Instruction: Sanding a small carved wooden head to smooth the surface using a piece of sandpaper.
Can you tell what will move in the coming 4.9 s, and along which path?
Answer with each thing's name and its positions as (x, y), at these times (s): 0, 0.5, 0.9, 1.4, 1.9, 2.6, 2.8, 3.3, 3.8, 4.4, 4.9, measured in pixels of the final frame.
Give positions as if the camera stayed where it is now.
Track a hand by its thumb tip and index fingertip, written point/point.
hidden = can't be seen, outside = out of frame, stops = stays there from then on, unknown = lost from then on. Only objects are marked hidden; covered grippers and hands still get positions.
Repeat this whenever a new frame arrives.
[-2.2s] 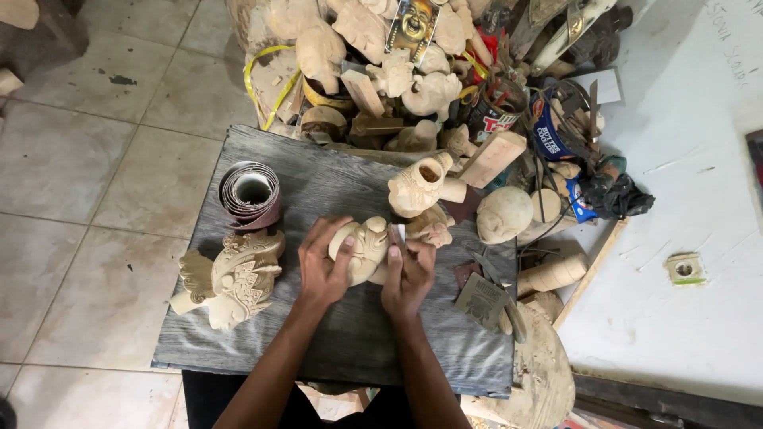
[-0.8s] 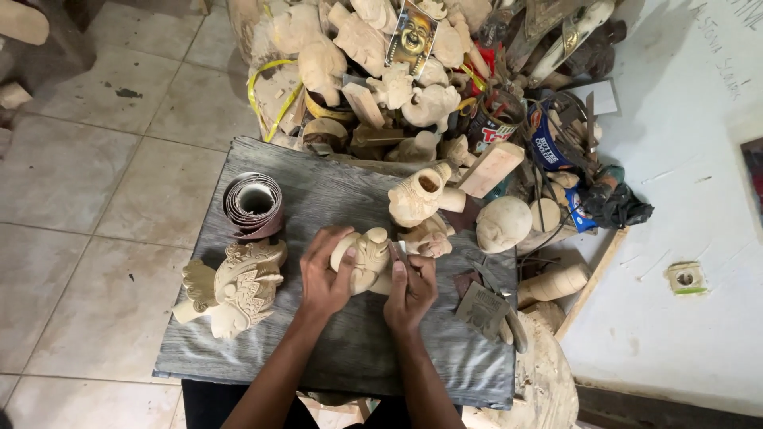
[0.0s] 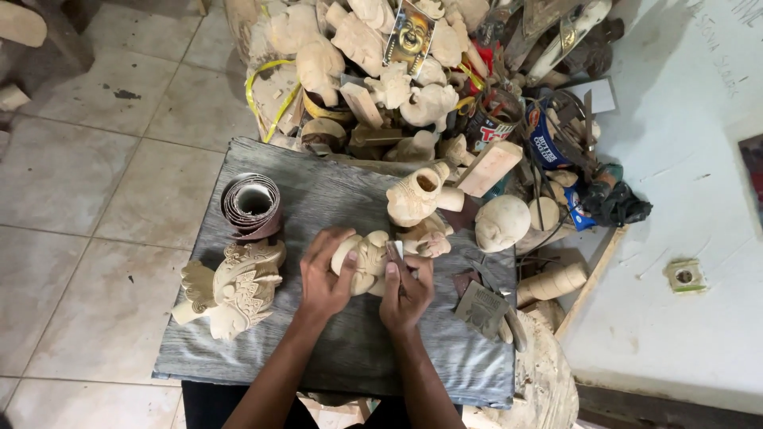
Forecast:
small folded piece of sandpaper: (396, 253) (397, 245) (386, 255) (388, 251) (377, 255) (381, 251) (382, 270) (387, 253) (385, 257) (396, 253) (392, 251)
left hand: (352, 248)/(356, 231) (356, 251)/(359, 233) (356, 251)/(359, 234) (357, 251)/(360, 234) (354, 249)/(357, 234) (355, 248)/(359, 232) (352, 248)/(358, 232) (356, 250)/(360, 233) (353, 249)/(359, 234) (346, 244)/(354, 230) (336, 243)/(353, 227)
right hand: (389, 260)/(381, 250) (394, 254)/(390, 240) (383, 268)/(378, 253) (385, 263)/(382, 245) (372, 267)/(370, 251) (377, 263)/(373, 247) (378, 280)/(374, 266) (381, 265)/(379, 250) (380, 268)/(379, 253) (393, 264)/(390, 246) (384, 267)/(386, 248)

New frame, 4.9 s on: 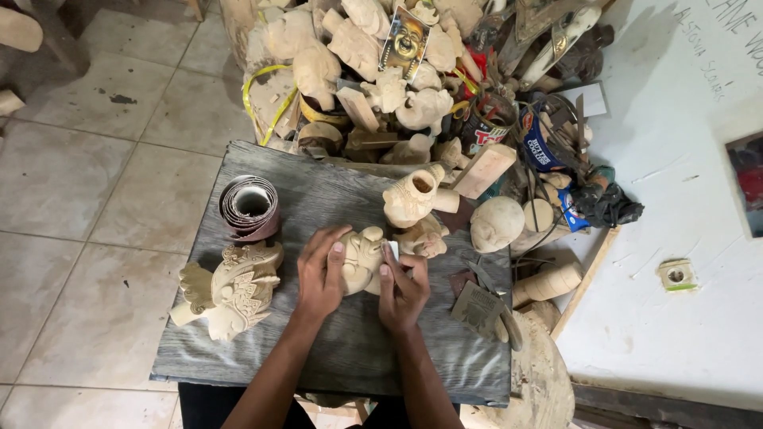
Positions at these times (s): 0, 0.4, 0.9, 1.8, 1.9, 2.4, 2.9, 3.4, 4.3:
left hand: (336, 242)/(353, 227) (332, 241)/(351, 229) (329, 240)/(351, 228) (333, 241)/(353, 228) (334, 241)/(353, 229) (336, 241)/(352, 228) (355, 251)/(349, 228) (354, 248)/(349, 229) (350, 248)/(346, 228)

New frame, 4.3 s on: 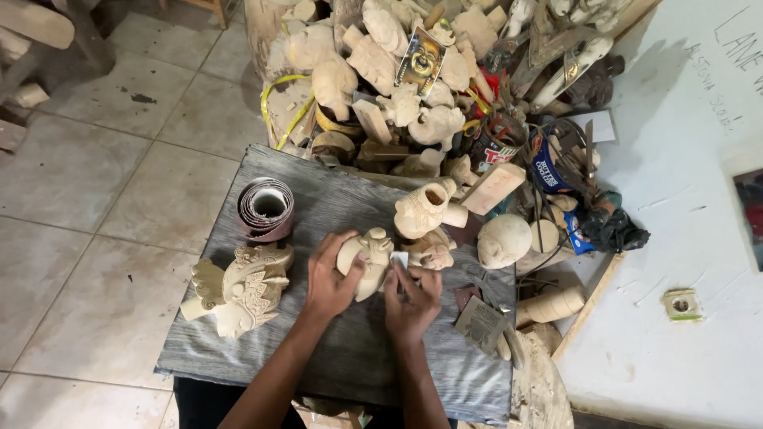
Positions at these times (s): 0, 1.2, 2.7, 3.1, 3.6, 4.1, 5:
small folded piece of sandpaper: (399, 260) (382, 257) (384, 246) (395, 252) (389, 263) (399, 256) (383, 281)
left hand: (361, 253)/(358, 234) (353, 250)/(362, 238) (356, 251)/(363, 239) (353, 248)/(364, 239) (382, 276)/(359, 234) (376, 266)/(369, 229) (375, 264)/(382, 235)
right hand: (393, 271)/(395, 261) (383, 270)/(376, 257) (384, 259)/(380, 246) (394, 265)/(389, 252) (395, 271)/(386, 264) (416, 257)/(399, 256) (391, 272)/(381, 276)

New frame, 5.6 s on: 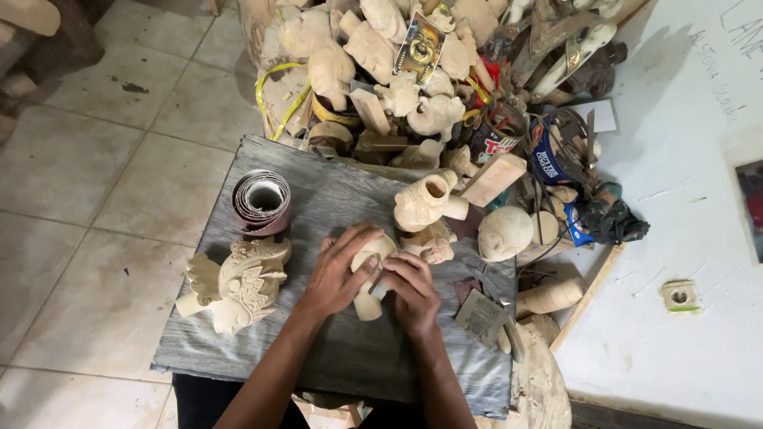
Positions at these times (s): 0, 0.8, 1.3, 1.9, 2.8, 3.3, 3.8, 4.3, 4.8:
small folded piece of sandpaper: (379, 287) (384, 285) (391, 276) (391, 273) (392, 255) (391, 253) (396, 264) (411, 251) (403, 246)
left hand: (375, 257)/(383, 229) (375, 258)/(385, 230) (375, 261)/(385, 233) (371, 253)/(382, 227) (383, 284)/(371, 220) (383, 286)/(370, 220) (387, 288)/(373, 220) stops
right hand: (387, 272)/(378, 276) (393, 268)/(383, 275) (403, 260)/(391, 265) (405, 266)/(392, 268) (393, 273)/(390, 262) (392, 270)/(389, 256) (400, 276)/(394, 266) (410, 270)/(407, 256) (404, 259)/(401, 249)

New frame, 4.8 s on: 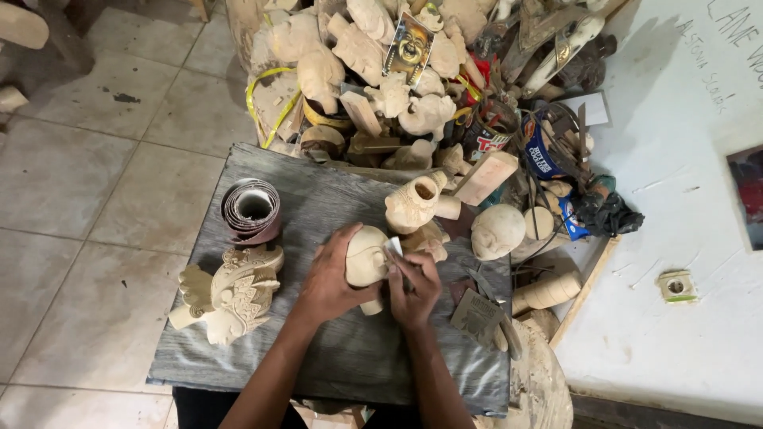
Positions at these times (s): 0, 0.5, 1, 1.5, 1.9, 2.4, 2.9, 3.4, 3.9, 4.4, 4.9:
right hand: (394, 261)/(390, 251) (393, 271)/(390, 263) (399, 255)/(395, 247) (393, 275)/(392, 267) (397, 270)/(397, 262) (394, 262)/(394, 249) (398, 258)/(396, 247) (395, 266)/(394, 257) (393, 267)/(390, 256) (387, 266)/(389, 254) (404, 259)/(405, 247)

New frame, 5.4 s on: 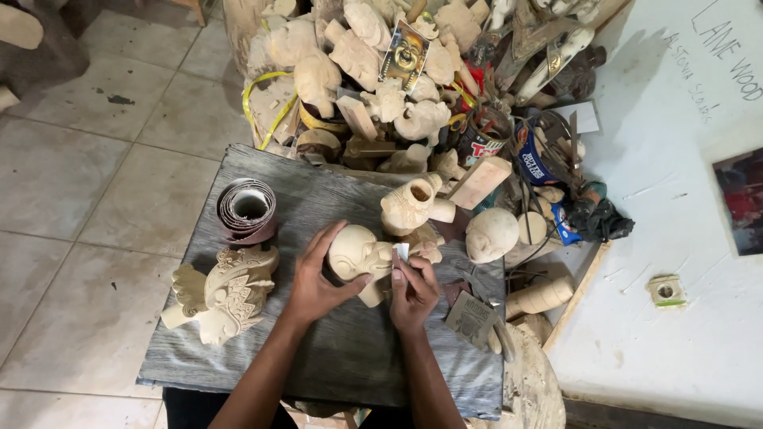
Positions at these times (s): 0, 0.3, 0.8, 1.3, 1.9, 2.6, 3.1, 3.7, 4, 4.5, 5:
small folded piece of sandpaper: (401, 253) (395, 253) (371, 279) (371, 284) (392, 272) (398, 275) (385, 286) (382, 284) (395, 272) (387, 280) (389, 274)
left hand: (371, 276)/(348, 224) (379, 284)/(346, 226) (379, 281)/(343, 224) (379, 281)/(344, 223) (379, 281)/(350, 229) (387, 288)/(350, 224) (376, 286)/(349, 228) stops
right hand: (397, 269)/(395, 256) (394, 268)/(391, 253) (383, 274)/(374, 276) (385, 270)/(374, 276) (404, 262)/(394, 266) (398, 265)/(390, 265) (394, 267)/(382, 273) (394, 267)/(381, 273) (413, 260)/(394, 263) (401, 263)/(387, 266) (400, 262)/(388, 265)

